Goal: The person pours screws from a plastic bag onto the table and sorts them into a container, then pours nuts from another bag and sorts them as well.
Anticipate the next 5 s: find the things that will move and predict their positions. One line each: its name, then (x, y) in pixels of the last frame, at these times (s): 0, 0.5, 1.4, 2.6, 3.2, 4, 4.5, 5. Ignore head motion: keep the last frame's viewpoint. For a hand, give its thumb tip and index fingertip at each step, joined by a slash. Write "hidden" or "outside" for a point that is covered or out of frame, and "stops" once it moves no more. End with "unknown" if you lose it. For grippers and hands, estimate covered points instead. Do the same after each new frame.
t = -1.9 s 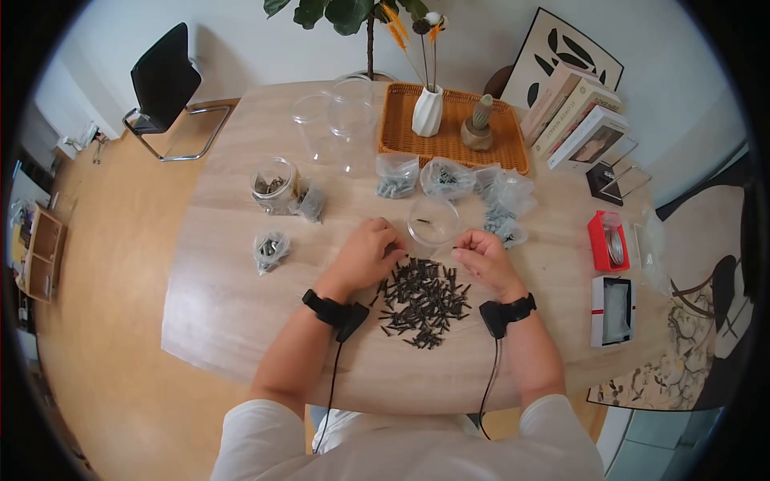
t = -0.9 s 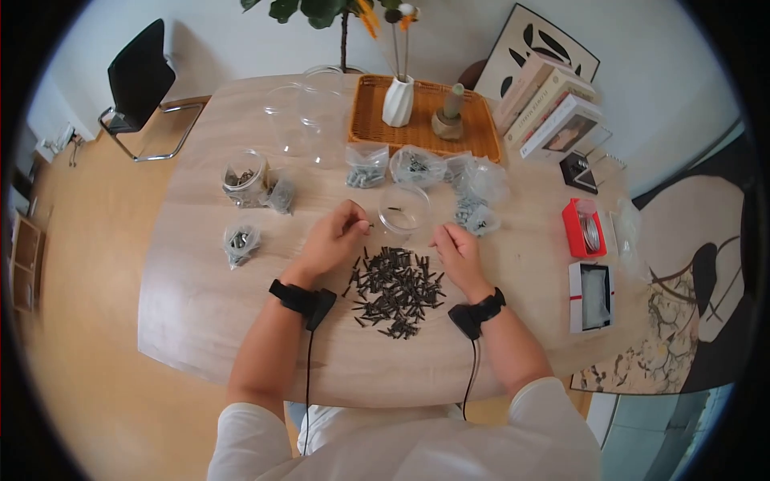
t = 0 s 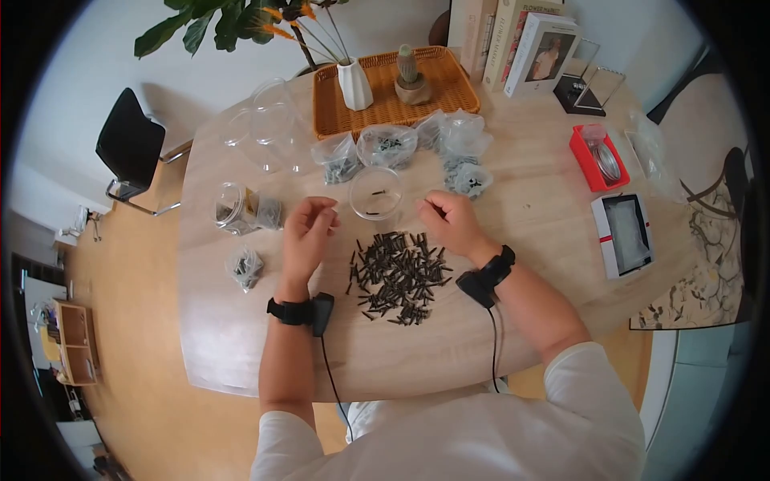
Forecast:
black screw: hidden hidden (437, 255) (397, 202) stops
black screw: hidden hidden (355, 248) (359, 242) (344, 216) (364, 207) stops
black screw: hidden hidden hidden hidden hidden hidden (426, 244) (427, 225)
left hand: (329, 212)/(334, 204) (360, 243)/(360, 235) (346, 248)/(353, 243) (352, 244)/(349, 239) (342, 223)/(342, 218) (335, 213)/(338, 207) (361, 242)/(358, 239) (364, 239)/(359, 235)
right hand: (418, 206)/(430, 216) (413, 229)/(414, 225) (443, 258)/(441, 253) (429, 226)/(429, 221) (427, 236)/(421, 233) (430, 237)/(423, 233) (435, 245)/(430, 239) (433, 234)/(431, 228)

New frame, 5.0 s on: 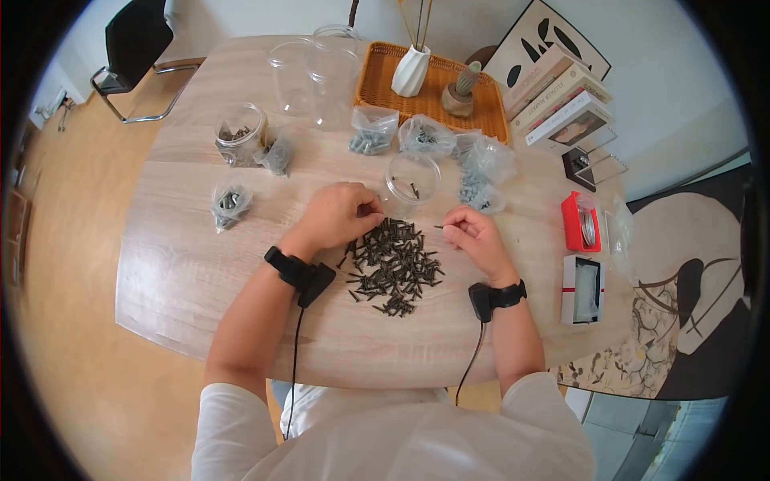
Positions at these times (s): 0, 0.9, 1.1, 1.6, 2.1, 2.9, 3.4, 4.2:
black screw: hidden hidden hidden hidden (461, 281) (467, 184) hidden hidden
left hand: (377, 217)/(371, 212) (376, 213)/(371, 208) (375, 212)/(371, 206) (374, 211)/(370, 205) (375, 210)/(372, 205) (376, 214)/(373, 208) (379, 216)/(377, 211) (391, 227)/(390, 217)
right hand: (442, 236)/(442, 230) (412, 347)/(379, 332) (408, 334)/(375, 313) (380, 321)/(350, 293) (450, 265)/(454, 254) (463, 192)/(468, 185) (434, 213)/(435, 208) (411, 233)/(416, 229)

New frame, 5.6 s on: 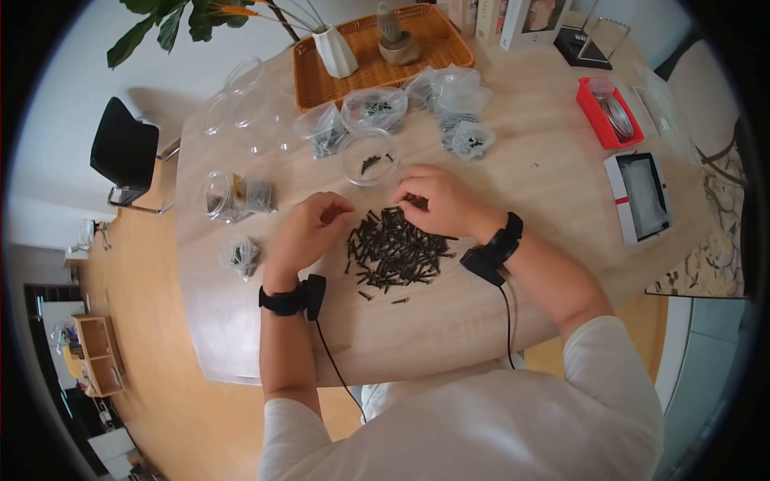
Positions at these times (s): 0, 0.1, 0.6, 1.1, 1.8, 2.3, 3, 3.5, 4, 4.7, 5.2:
black screw: hidden hidden hidden hidden (393, 210) (395, 209) (391, 213) (399, 180) hidden hidden hidden
left hand: (346, 213)/(344, 209) (354, 215)/(352, 209) (372, 218)/(369, 211) (371, 218)/(365, 211) (326, 162)/(321, 159) (347, 231)/(342, 223) (361, 223)/(357, 214) (363, 221)/(357, 215) (361, 220)/(350, 216) (358, 222)/(350, 216) (339, 191)/(339, 187)
right hand: (404, 206)/(401, 202) (403, 206)/(400, 202) (400, 216)/(400, 208) (402, 214)/(400, 205) (403, 216)/(404, 207) (403, 214)/(402, 207) (399, 214)/(400, 209) (399, 195)/(400, 188) (425, 186)/(426, 180) (452, 241)/(450, 232) (455, 237)/(454, 233)

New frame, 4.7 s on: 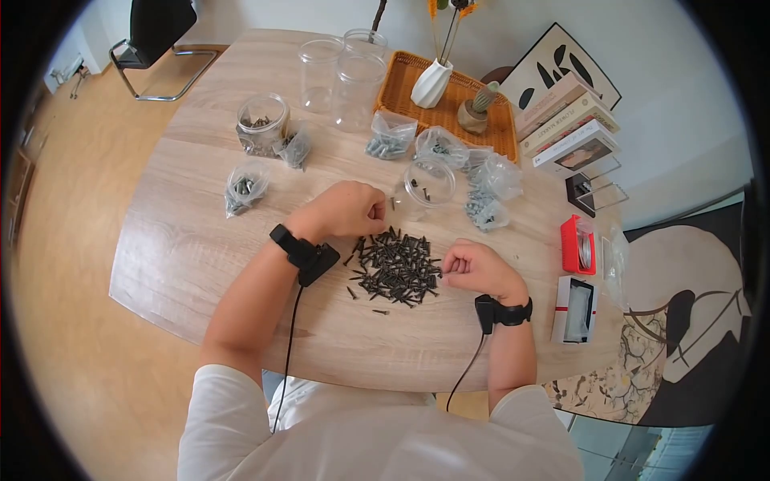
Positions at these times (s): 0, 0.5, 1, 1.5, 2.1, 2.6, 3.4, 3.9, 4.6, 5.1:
black screw: (439, 277) (441, 275) (442, 275) (449, 266) (456, 181) hidden hidden hidden hidden hidden
left hand: (381, 227)/(372, 219) (411, 196)/(406, 193) (361, 213)/(356, 208) (359, 228)/(355, 222) (358, 226)/(355, 222) (360, 227)/(355, 221) (398, 190)/(396, 186) (354, 235)/(357, 227) (354, 236)/(352, 228) (347, 230)/(349, 226)
right hand: (446, 282)/(448, 274) (447, 280)/(448, 276) (448, 279)/(448, 273) (452, 273)/(452, 268) (457, 184)/(460, 175) (449, 224)/(448, 224) (445, 228)/(446, 227) (437, 258)/(440, 254) (438, 257)/(439, 254) (444, 253)/(445, 250)

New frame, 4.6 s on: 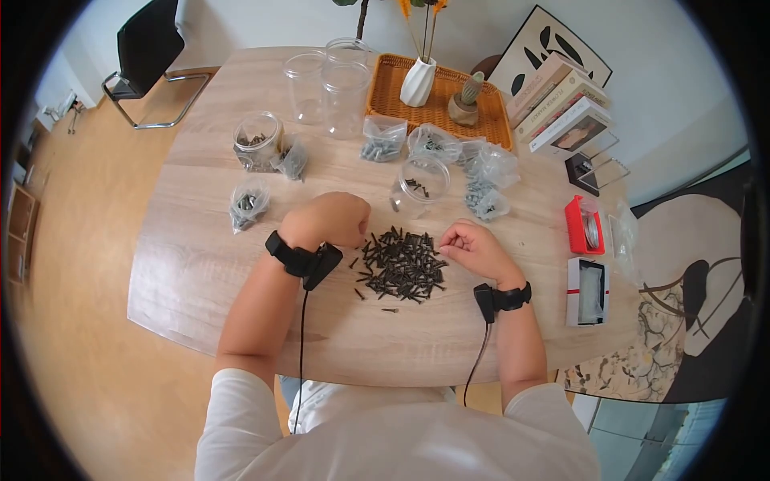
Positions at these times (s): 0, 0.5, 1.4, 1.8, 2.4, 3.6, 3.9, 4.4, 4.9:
black screw: hidden hidden (367, 231) (417, 178) hidden hidden hidden hidden hidden
black screw: hidden hidden hidden hidden hidden (404, 223) (427, 175) hidden hidden
left hand: (357, 239)/(355, 231) (350, 234)/(352, 230) (355, 235)/(354, 230) (414, 192)/(410, 183) (381, 223)/(387, 218) (396, 227)/(393, 222) (421, 179)/(418, 169) (363, 228)/(368, 224) (362, 239)/(370, 232)
right hand: (441, 251)/(442, 248) (447, 246)/(447, 244) (448, 209)/(447, 209) (444, 212)/(444, 211) (442, 215)/(443, 212) (425, 243)/(426, 237) stops

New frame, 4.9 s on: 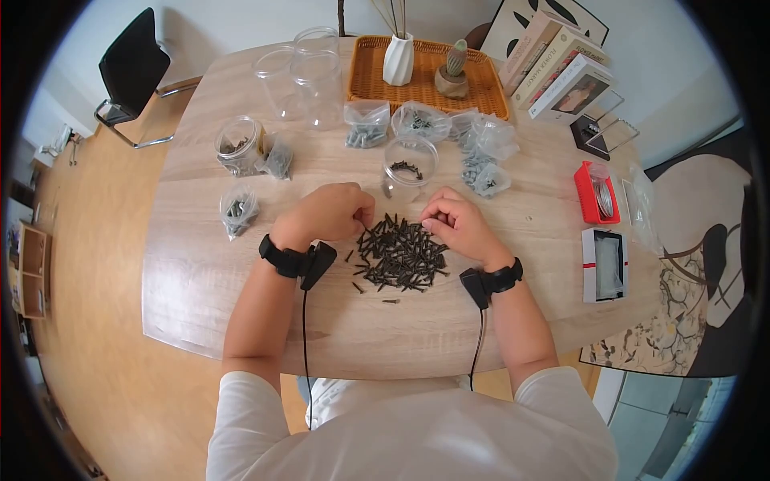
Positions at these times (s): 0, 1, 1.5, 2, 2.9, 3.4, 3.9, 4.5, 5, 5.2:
black screw: (421, 224) (417, 222) (441, 147) hidden hidden hidden hidden hidden hidden hidden
black screw: hidden hidden hidden hidden hidden hidden (421, 225) (429, 229) (454, 168) (441, 131)
left hand: (355, 230)/(362, 223) (367, 221)/(372, 214) (367, 214)/(373, 213) (370, 211)/(370, 211) (375, 151)/(372, 128) (384, 217)/(378, 211) (381, 225)/(375, 217) (390, 298)/(389, 301) (397, 291)/(395, 290) (398, 285)/(402, 278)
right hand: (425, 225)/(425, 221) (426, 227)/(427, 223) (446, 151)/(444, 145) (439, 196)/(437, 192) (440, 199)/(440, 192) (432, 210)/(436, 208) (429, 231)/(436, 227) (435, 231)/(435, 226) (455, 158)/(460, 152) (442, 139)/(446, 130)

